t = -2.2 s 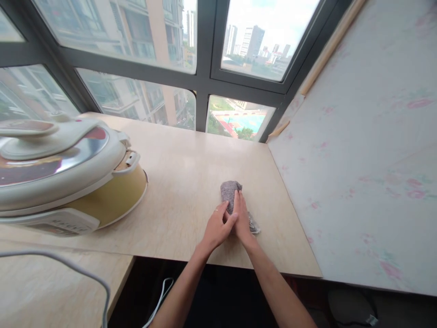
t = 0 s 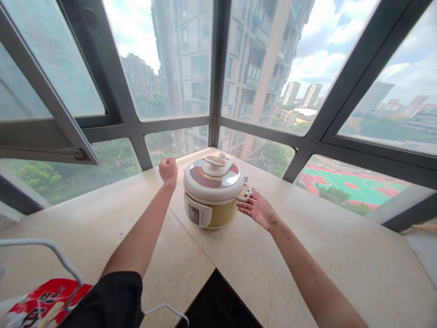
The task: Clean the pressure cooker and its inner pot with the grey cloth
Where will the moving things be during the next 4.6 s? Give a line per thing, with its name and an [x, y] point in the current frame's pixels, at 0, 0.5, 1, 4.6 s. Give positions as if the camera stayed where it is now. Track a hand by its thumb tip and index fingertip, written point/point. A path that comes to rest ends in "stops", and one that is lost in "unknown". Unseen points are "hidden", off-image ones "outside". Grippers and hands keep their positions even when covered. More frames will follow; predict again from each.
cream and yellow pressure cooker body: [213, 205] [213, 203] [226, 217] [299, 265]
white and maroon cooker lid: [214, 176] [214, 176] [227, 185] [318, 230]
left hand: [173, 162]/[177, 161] [196, 166]/[190, 166] [203, 174]/[193, 176] [275, 193]/[271, 198]
right hand: [252, 188]/[245, 195] [245, 188]/[242, 193] [264, 195]/[264, 202] [306, 200]/[318, 201]

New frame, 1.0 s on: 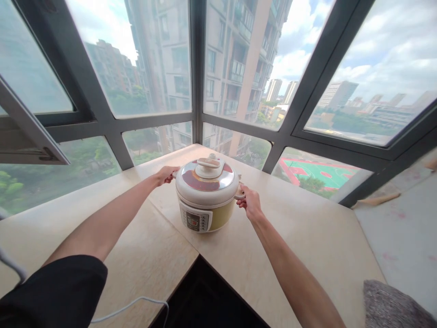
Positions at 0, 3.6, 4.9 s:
cream and yellow pressure cooker body: [207, 207] [268, 240] [268, 241]
white and maroon cooker lid: [208, 178] [282, 210] [279, 210]
left hand: [185, 169]/[174, 171] [250, 182]/[247, 187] [253, 182]/[252, 185]
right hand: [241, 184]/[240, 191] [272, 186]/[282, 186] [275, 179]/[286, 183]

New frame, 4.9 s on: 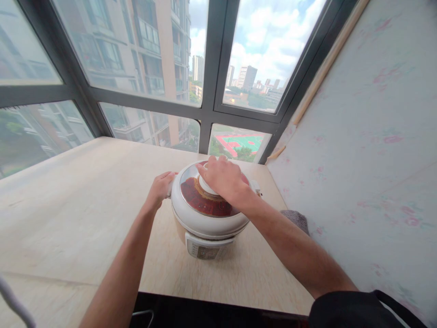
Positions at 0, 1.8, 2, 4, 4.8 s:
cream and yellow pressure cooker body: [208, 231] [211, 224] [212, 222] [211, 219] [194, 224]
white and maroon cooker lid: [210, 196] [254, 143] [258, 160] [249, 177] [251, 182]
black and copper inner pot: hidden [213, 198] [213, 198] [213, 198] [194, 199]
right hand: [197, 165]/[211, 165] [250, 127]/[260, 136] [254, 145]/[263, 149] [247, 167]/[248, 168] [240, 187]/[236, 186]

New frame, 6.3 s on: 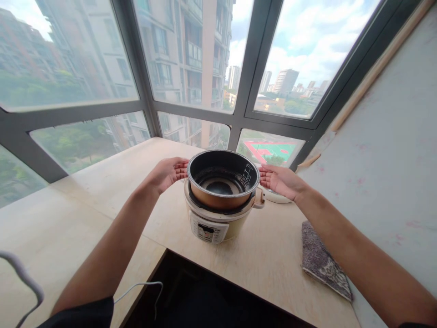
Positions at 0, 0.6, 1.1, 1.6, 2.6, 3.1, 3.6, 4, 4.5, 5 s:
black and copper inner pot: [223, 179] [304, 171] [344, 231] [305, 230] [291, 223] [287, 225] stops
grey cloth: [324, 260] [324, 260] [324, 260] [324, 260] [324, 260] [328, 264] [319, 277] [316, 302] outside outside
left hand: [187, 162]/[190, 162] [253, 151]/[254, 144] [314, 225]/[310, 218] [284, 232]/[278, 228] [274, 230]/[272, 225] [270, 235]/[264, 223] [287, 272]/[286, 264] [317, 316]/[316, 299] outside/[318, 314] outside/[330, 318]
right hand: [259, 167]/[258, 169] [349, 159]/[354, 155] [379, 217]/[381, 212] [331, 220]/[332, 217] [311, 212]/[312, 209] [324, 230]/[323, 229] [312, 276]/[331, 255] [308, 306]/[334, 284] outside/[357, 315] outside/[347, 285]

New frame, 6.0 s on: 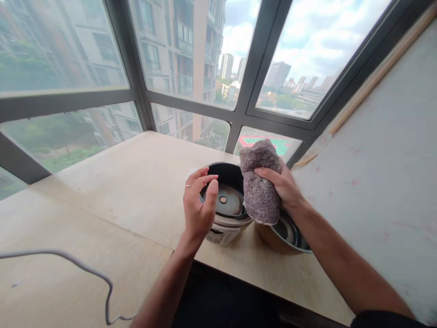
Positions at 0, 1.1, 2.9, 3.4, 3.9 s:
grey cloth: [260, 181] [206, 180] [208, 179] [230, 165] [253, 182]
left hand: [213, 182]/[218, 179] [193, 168]/[193, 172] [196, 171]/[195, 173] [197, 171]/[196, 167] [197, 171]/[195, 166]
right hand: [255, 170]/[260, 160] [196, 184]/[197, 170] [200, 174]/[202, 167] [226, 158]/[226, 152] [247, 174]/[249, 165]

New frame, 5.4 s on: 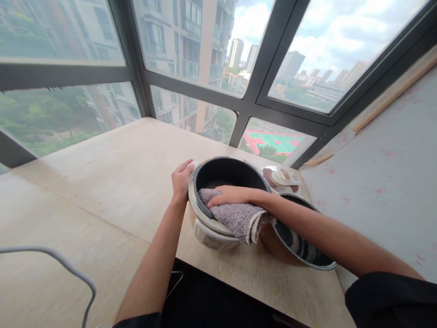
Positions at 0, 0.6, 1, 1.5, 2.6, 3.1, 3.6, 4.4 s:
grey cloth: [234, 215] [220, 202] [238, 197] [256, 211] [235, 196] [250, 206] [251, 207] [231, 218]
right hand: [207, 206]/[210, 206] [204, 191]/[208, 184] [228, 178]/[228, 178] [240, 212]/[238, 203] [219, 178]/[217, 176] [235, 187]/[233, 190] [233, 188]/[231, 192] [209, 211]/[210, 204]

